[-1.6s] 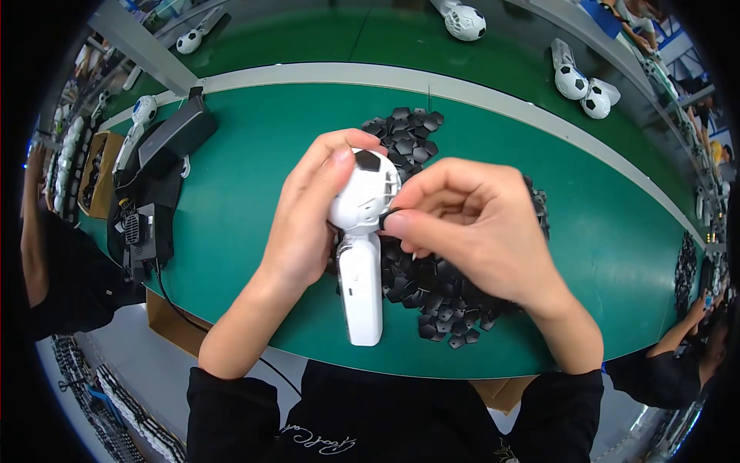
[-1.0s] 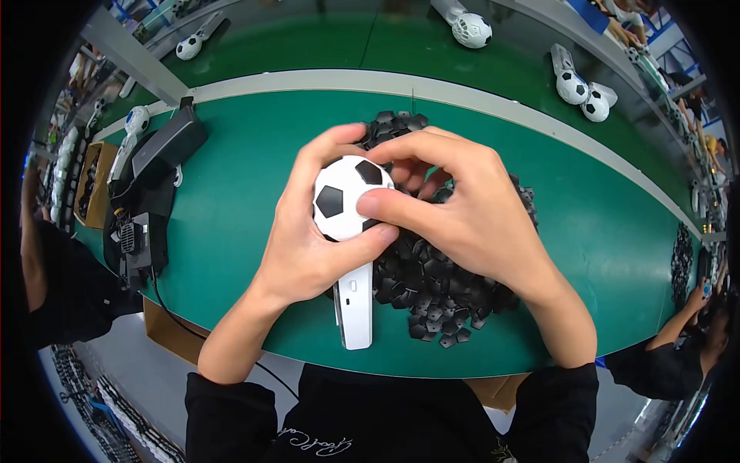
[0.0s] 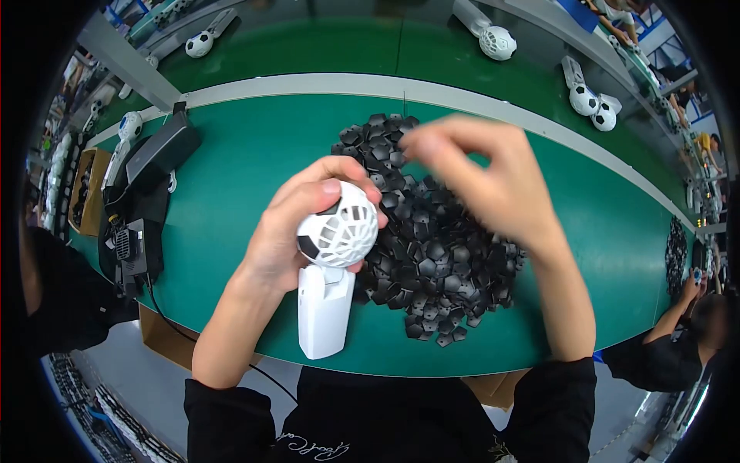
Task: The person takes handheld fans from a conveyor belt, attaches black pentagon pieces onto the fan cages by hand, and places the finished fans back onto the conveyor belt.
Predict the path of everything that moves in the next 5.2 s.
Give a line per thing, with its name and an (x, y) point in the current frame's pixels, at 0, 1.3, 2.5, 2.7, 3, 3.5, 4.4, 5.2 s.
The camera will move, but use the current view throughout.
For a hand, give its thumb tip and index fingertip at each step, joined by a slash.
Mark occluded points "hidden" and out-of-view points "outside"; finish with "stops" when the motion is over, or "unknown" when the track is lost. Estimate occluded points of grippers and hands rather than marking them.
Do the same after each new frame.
white soccer-ball handheld fan: (332, 264) (349, 220) (300, 222) (316, 178) (389, 43) (483, 42) stops
white soccer-ball handheld fan: (488, 32) (488, 32) (488, 32) (488, 32) (488, 32) (488, 32) (488, 32) (293, 214)
white soccer-ball handheld fan: (579, 88) (579, 88) (579, 88) (579, 88) (579, 88) (594, 89) (578, 191) (578, 191)
white soccer-ball handheld fan: (606, 113) (606, 113) (606, 113) (606, 113) (606, 113) (616, 103) (604, 198) (604, 198)
left hand: (331, 180)/(360, 174) (320, 195)/(355, 177) (272, 151)/(310, 139) (227, 118)/(262, 101) (242, 123)/(251, 113) (297, 169)/(287, 183) (320, 191)/(306, 198) (280, 223)/(317, 155)
right hand: (426, 178)/(416, 159) (423, 139)/(418, 131) (345, 206)/(327, 166) (333, 204)/(316, 143) (372, 56)/(378, 45) (591, 94)/(612, 97) (566, 102)/(585, 85) (354, 152)/(337, 124)

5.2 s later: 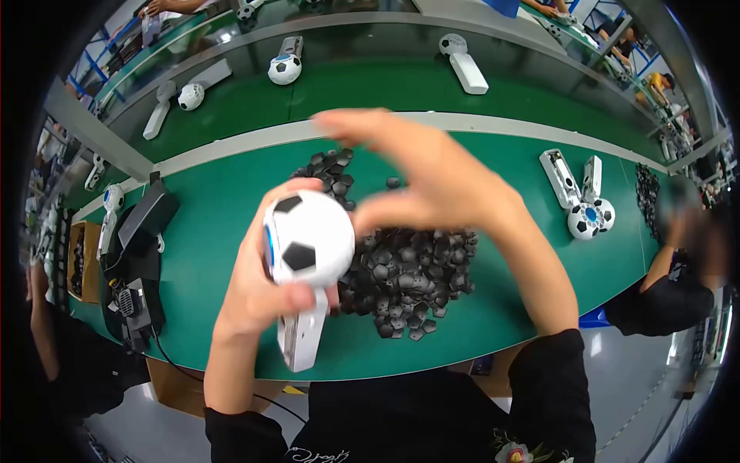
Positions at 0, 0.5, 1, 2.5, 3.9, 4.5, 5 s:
white soccer-ball handheld fan: (306, 269) (324, 279) (320, 301) (288, 289) (299, 317) (306, 303) (312, 308)
black pentagon piece: hidden hidden hidden hidden (303, 249) (304, 220) (304, 232)
left hand: (304, 280)/(324, 199) (277, 215)/(325, 204) (275, 216)/(318, 219) (237, 228)/(278, 200) (219, 228)/(269, 213) (242, 201)/(284, 196) (253, 201)/(293, 198)
right hand: (363, 191)/(344, 161) (357, 197)/(350, 183) (317, 261)/(305, 239) (336, 216)/(310, 201) (304, 270)/(298, 220) (313, 229)/(307, 216) (320, 236)/(313, 222)

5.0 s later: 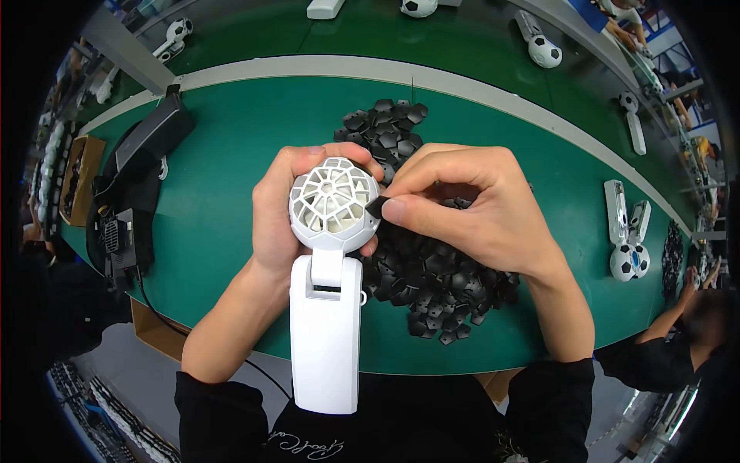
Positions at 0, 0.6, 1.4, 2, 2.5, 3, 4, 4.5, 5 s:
white soccer-ball handheld fan: (330, 272) (314, 275) (334, 247) (353, 242) (358, 242) (362, 245) (316, 198) (465, 6) (465, 6)
white soccer-ball handheld fan: (421, 6) (421, 6) (421, 6) (421, 6) (421, 6) (421, 6) (421, 6) (421, 6) (611, 76)
white soccer-ball handheld fan: (539, 42) (539, 42) (539, 42) (539, 42) (539, 42) (539, 42) (539, 42) (539, 42) (629, 100)
left hand: (306, 143)/(366, 153) (306, 144)/(361, 152) (325, 177)/(357, 148) (360, 159)/(373, 149) (374, 168)/(381, 151) (399, 197)/(385, 153) (310, 147)/(294, 104) (337, 186)/(342, 155) (292, 199)/(289, 190)
right hand: (398, 218)/(393, 196) (376, 219)/(379, 193) (456, 174)/(470, 164) (420, 187)/(411, 181) (418, 208)/(407, 183) (397, 217)/(392, 174) (351, 266)/(362, 174) (489, 22)/(500, 17) (595, 94)/(610, 88)

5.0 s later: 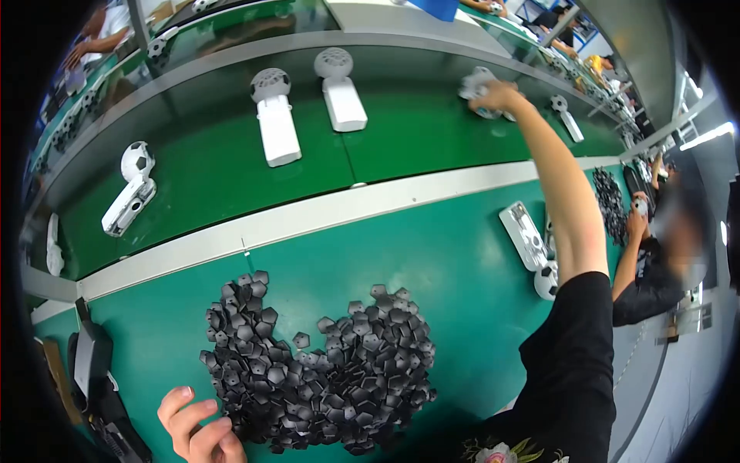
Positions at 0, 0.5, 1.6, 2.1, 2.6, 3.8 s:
white soccer-ball handheld fan: (480, 90) (493, 99) (569, 267) stops
white soccer-ball handheld fan: (509, 106) (522, 114) hidden (601, 260) stops
white soccer-ball handheld fan: (340, 90) (340, 90) (340, 90) (314, 127) (259, 440) (259, 435)
left hand: (218, 427)/(212, 418) (209, 418)/(205, 413) (267, 444)/(274, 444) (179, 454)/(158, 400) (185, 439)/(201, 402) (230, 431)/(228, 388)
right hand: (469, 106)/(483, 88) (481, 99)/(502, 99) (520, 162)/(523, 129) (346, 225)/(347, 142) (275, 317)/(278, 298) (307, 345)/(307, 327)

